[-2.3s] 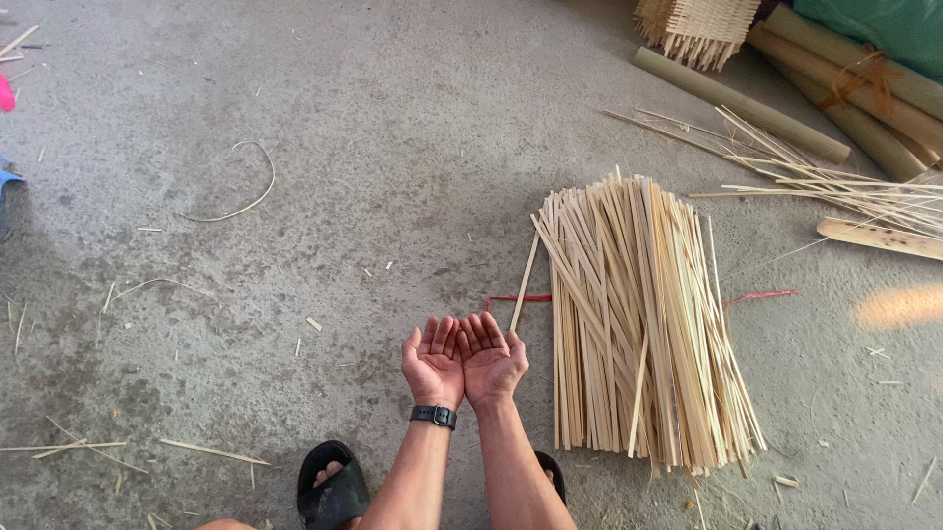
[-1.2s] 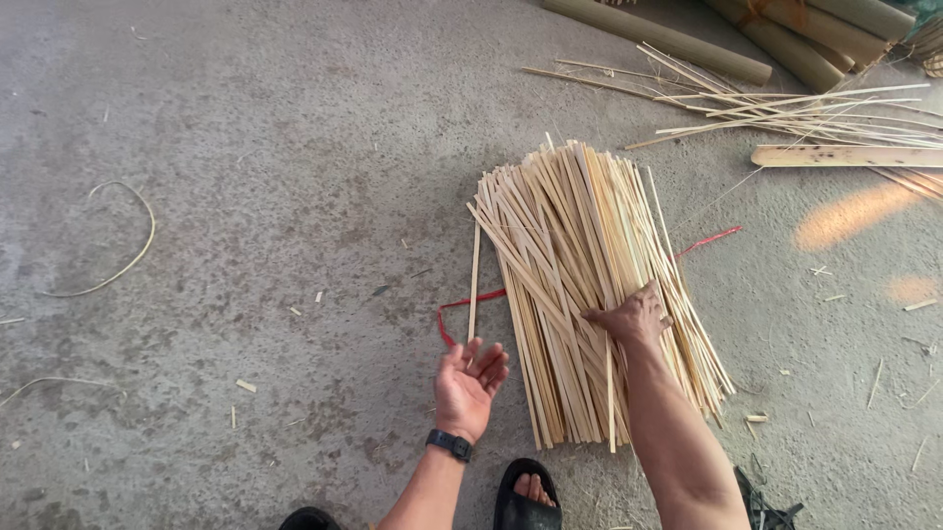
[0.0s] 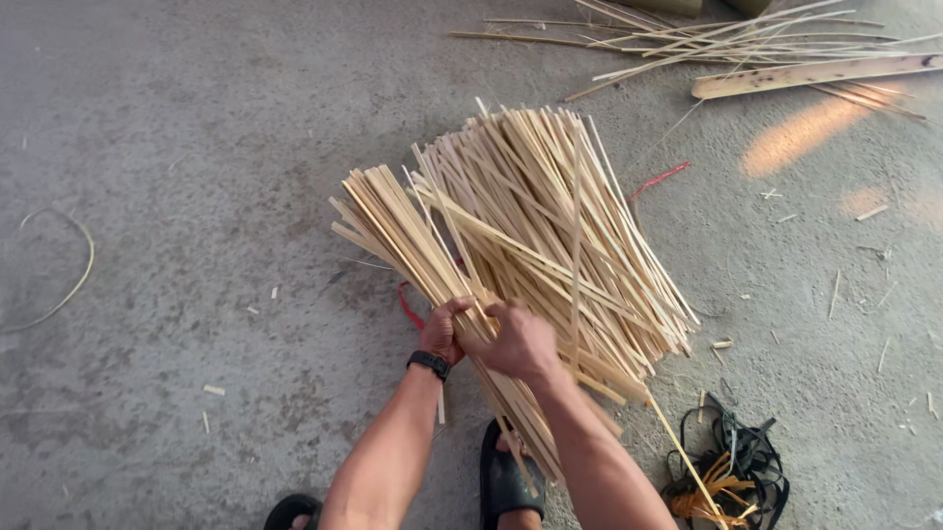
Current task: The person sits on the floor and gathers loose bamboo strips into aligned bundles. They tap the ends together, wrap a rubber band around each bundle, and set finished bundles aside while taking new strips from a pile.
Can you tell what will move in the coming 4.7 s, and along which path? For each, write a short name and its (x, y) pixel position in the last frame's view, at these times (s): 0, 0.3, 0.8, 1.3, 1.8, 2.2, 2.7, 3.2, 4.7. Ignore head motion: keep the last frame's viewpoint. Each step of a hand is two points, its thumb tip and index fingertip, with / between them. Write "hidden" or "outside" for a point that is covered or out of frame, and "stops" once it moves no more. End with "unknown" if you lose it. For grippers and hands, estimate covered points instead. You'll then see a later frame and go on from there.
bundle of bamboo strips: (449, 302) (439, 332) (352, 291) (298, 304) (329, 321) (414, 314) (446, 329) (416, 296) (499, 310)
left hand: (471, 293)/(482, 287) (456, 327)/(467, 302) (396, 318)/(391, 288) (333, 337)/(311, 310) (352, 354)/(340, 320) (411, 426)/(420, 403) (433, 438)/(432, 416) (426, 380)/(421, 367) (514, 402)/(510, 380)
right hand: (475, 339)/(495, 317) (524, 278)/(536, 273) (375, 397)/(383, 300) (234, 377)/(235, 330) (268, 375)/(282, 328) (396, 344)/(381, 282) (436, 307)/(431, 286) (362, 305)/(373, 282) (502, 304)/(500, 275)

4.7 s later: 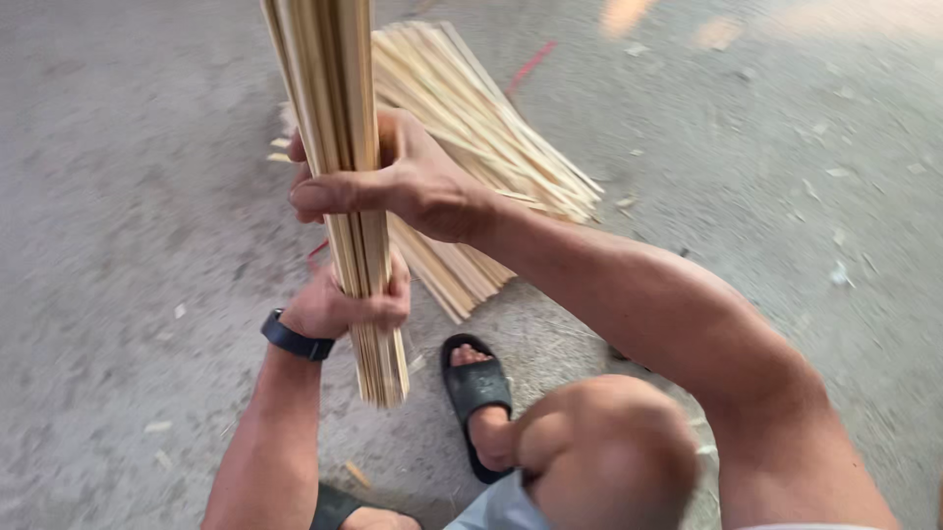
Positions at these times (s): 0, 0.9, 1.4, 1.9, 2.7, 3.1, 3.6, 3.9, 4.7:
bundle of bamboo strips: (351, 213) (472, 252) (458, 209) (342, 245) (324, 265) (270, 282) (280, 268) (326, 254) (339, 313)
bunch of orange ties: hidden (648, 336) (479, 305) (382, 291) (463, 286) (444, 271) (457, 262) stops
single orange tie: hidden hidden hidden hidden hidden hidden (461, 193) (356, 230) (347, 288)
left hand: (416, 302)/(408, 285) (464, 330)/(453, 330) (460, 317)/(458, 280) (367, 313)/(366, 310) (360, 300)/(356, 295) (323, 320)/(314, 318) (335, 312)/(328, 312) (367, 344)/(357, 313) (350, 333)/(330, 309)
right hand: (323, 193)/(321, 169) (627, 353)/(639, 346) (505, 314)/(487, 314) (376, 292)/(385, 292) (436, 216)/(423, 223) (412, 226)/(423, 226) (462, 148)/(452, 164) (366, 228)/(364, 242) (344, 324)/(335, 327)

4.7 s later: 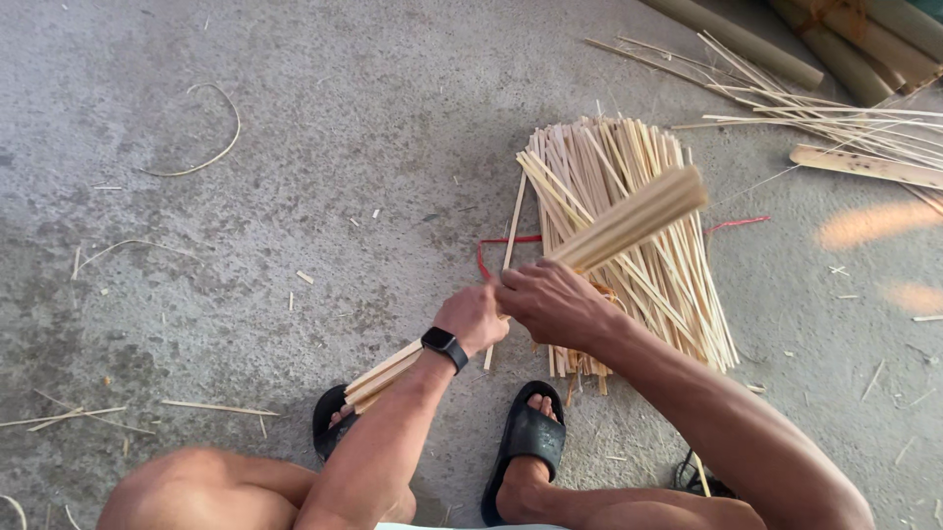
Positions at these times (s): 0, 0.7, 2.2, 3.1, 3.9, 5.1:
bundle of bamboo strips: (508, 297) (497, 310) (392, 299) (400, 297) (400, 310) (394, 308)
single orange tie: (526, 285) (489, 312) (395, 299) (388, 306) (397, 314) (386, 308)
left hand: (496, 317)/(493, 289) (469, 322)/(478, 294) (412, 318)/(396, 300) (401, 300)/(393, 297) (402, 314)/(403, 307) (367, 290)/(371, 289)
right hand: (518, 308)/(509, 305) (482, 255)/(485, 251) (398, 274)/(386, 288) (388, 303)/(395, 314) (407, 318)/(407, 318) (407, 309)/(405, 315)

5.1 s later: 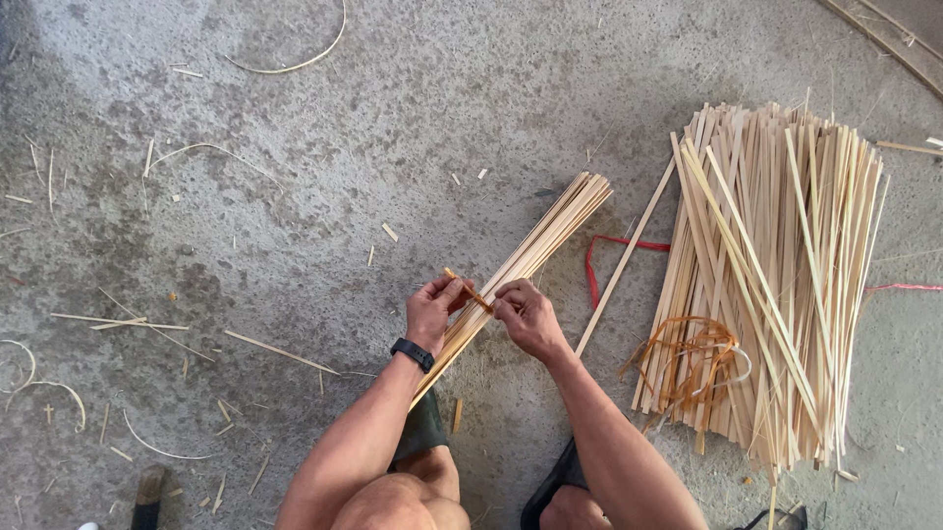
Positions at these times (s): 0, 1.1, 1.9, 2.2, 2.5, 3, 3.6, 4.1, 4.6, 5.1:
bundle of bamboo strips: (486, 300) (500, 296) (502, 293) (498, 292) (498, 286) (496, 294) (548, 278) (594, 250) (598, 261) (613, 277)
single orange tie: (477, 297) (502, 295) (502, 302) (503, 299) (495, 298) (488, 304) (512, 295) (531, 297) hidden hidden
left hand: (462, 274)/(465, 272) (496, 301)/(503, 292) (507, 306)/(500, 300) (502, 303)/(503, 299) (494, 290)/(491, 285) (484, 299)/(473, 290) (488, 351)/(494, 320) (549, 299)/(548, 264) (568, 309)/(574, 250) (628, 301)/(632, 230)
right hand: (500, 305)/(495, 308) (496, 294)/(493, 303) (508, 307)/(515, 294) (509, 307)/(510, 302) (501, 291)/(497, 287) (508, 308)/(509, 305) (611, 215)/(595, 200) (560, 300)/(576, 268) (562, 314)/(599, 253) (564, 332)/(666, 193)

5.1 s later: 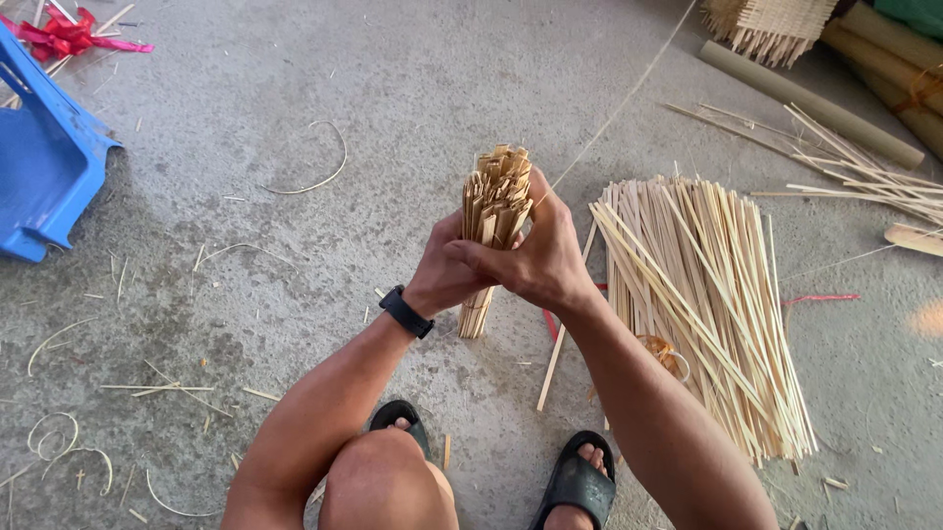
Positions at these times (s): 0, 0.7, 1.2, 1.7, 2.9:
left hand: (518, 264)/(510, 220) (540, 252)/(525, 193) (545, 256)/(527, 187) (548, 263)/(527, 187) (527, 249)/(522, 228)
right hand: (453, 250)/(487, 172) (548, 173)/(536, 165) (560, 201)/(527, 178) (570, 210)/(536, 186) (565, 187)/(529, 144)

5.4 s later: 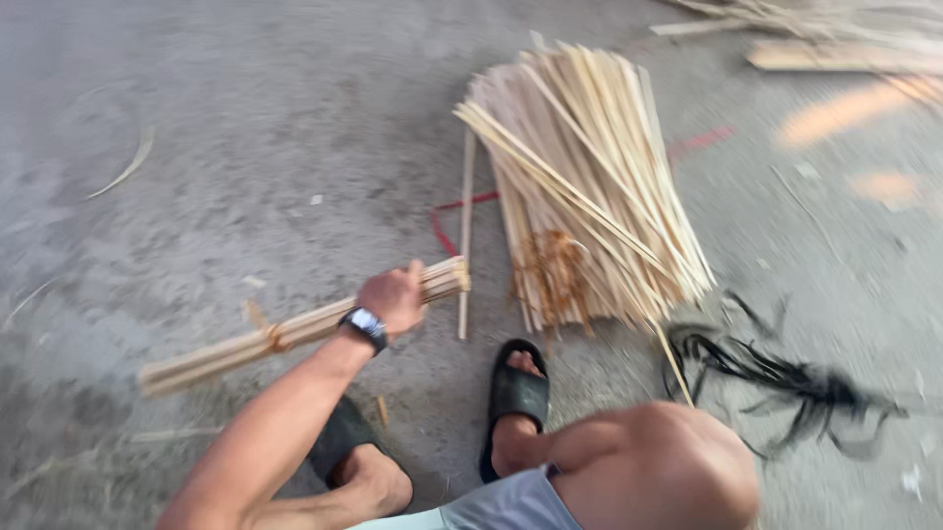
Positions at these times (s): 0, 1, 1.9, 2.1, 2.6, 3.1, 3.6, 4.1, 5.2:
bundle of bamboo strips: (302, 330) (389, 332) stops
tangle of black rubber bands: hidden (782, 426) (731, 365) (718, 376) (738, 396) (734, 396) (721, 393) (694, 388) (734, 402)
left hand: (420, 296)/(414, 276) (433, 342)/(428, 293) (717, 391)/(725, 370) (712, 399)/(725, 377) (743, 426)/(732, 391) (720, 400)/(728, 391) (713, 390)/(720, 381) (689, 404)/(684, 397) (731, 394)/(739, 388)

